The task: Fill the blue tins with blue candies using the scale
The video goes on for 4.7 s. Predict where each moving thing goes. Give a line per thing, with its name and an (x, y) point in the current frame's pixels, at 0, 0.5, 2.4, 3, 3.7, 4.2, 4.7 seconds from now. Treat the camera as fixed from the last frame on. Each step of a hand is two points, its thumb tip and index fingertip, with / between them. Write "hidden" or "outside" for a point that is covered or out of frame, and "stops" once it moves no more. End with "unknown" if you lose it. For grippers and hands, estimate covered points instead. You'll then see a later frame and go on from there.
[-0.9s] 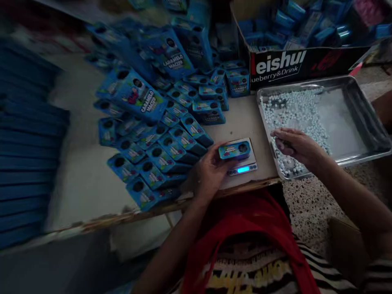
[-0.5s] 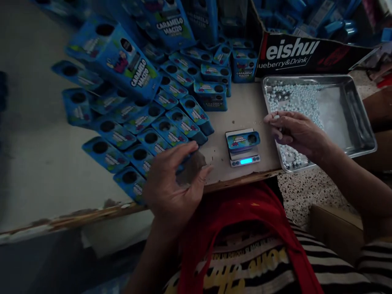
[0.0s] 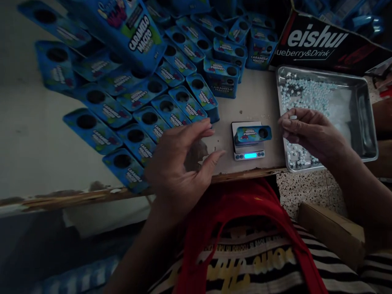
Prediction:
blue candy tin: (221, 78) (221, 78) (257, 130) (251, 135) (251, 135) (251, 135) (273, 134)
left hand: (220, 152)/(210, 121) (237, 147)/(235, 118) unknown
right hand: (277, 121)/(282, 124) (262, 123)/(262, 131) (264, 136)/(261, 139) (308, 123)/(311, 128) (265, 131)/(271, 128) (268, 133)/(264, 136) (305, 120)/(297, 118)

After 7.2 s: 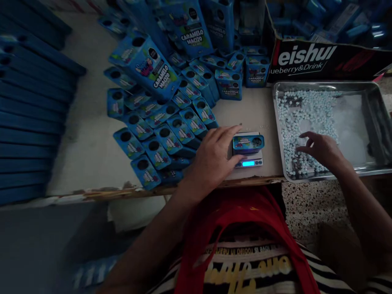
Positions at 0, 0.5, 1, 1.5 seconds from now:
blue candy tin: (248, 144) (270, 132) (247, 140) (248, 144)
left hand: (240, 152)/(241, 129) (268, 139)/(279, 137) (251, 147)/(240, 134) (224, 153)/(222, 138)
right hand: (298, 145)/(300, 140) (291, 120)/(278, 131) (275, 138)/(273, 132) (275, 135)/(276, 134)

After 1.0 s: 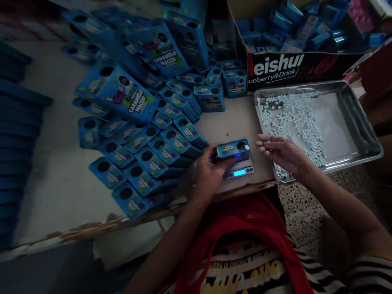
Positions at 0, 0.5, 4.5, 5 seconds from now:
left hand: (238, 156)/(227, 145) (211, 169)/(205, 154) unknown
right hand: (260, 144)/(258, 138) (258, 144)/(259, 141) (276, 169)/(269, 145) (281, 149)/(284, 151)

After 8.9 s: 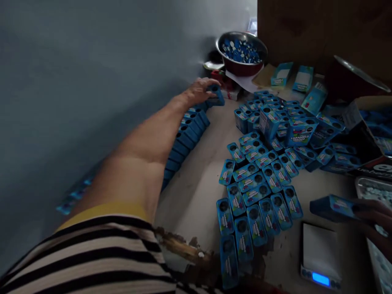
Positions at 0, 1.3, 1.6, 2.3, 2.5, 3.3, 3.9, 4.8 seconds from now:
blue candy tin: hidden (326, 245) (326, 245) (326, 245) (334, 244) (355, 236) (355, 278) (355, 278)

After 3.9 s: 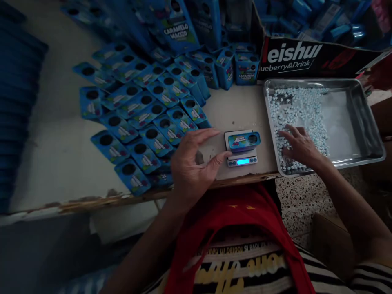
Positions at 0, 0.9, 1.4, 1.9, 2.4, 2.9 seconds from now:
left hand: (225, 149)/(217, 134) (226, 141)/(226, 135) (227, 147)/(227, 137) (225, 147)/(225, 136) (231, 149)/(232, 131) (240, 147)/(238, 127)
right hand: (285, 146)/(279, 135) (297, 140)/(302, 139) (258, 141)/(258, 139) (264, 130)/(268, 123) (271, 133)/(275, 126) (268, 130)/(269, 124)

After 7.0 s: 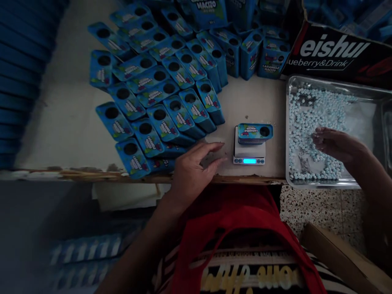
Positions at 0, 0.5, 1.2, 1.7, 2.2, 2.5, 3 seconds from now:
left hand: (225, 157)/(224, 146) (242, 147)/(235, 130) (229, 152)/(223, 134) (229, 156)/(224, 143) (234, 152)/(225, 132) (235, 151)/(230, 135) (226, 154)/(225, 137)
right hand: (314, 132)/(319, 135) (303, 129)/(306, 126) (271, 114)/(275, 114) (322, 129)/(327, 127) (285, 132)/(287, 131) (279, 127)/(268, 133) (294, 118)/(294, 114)

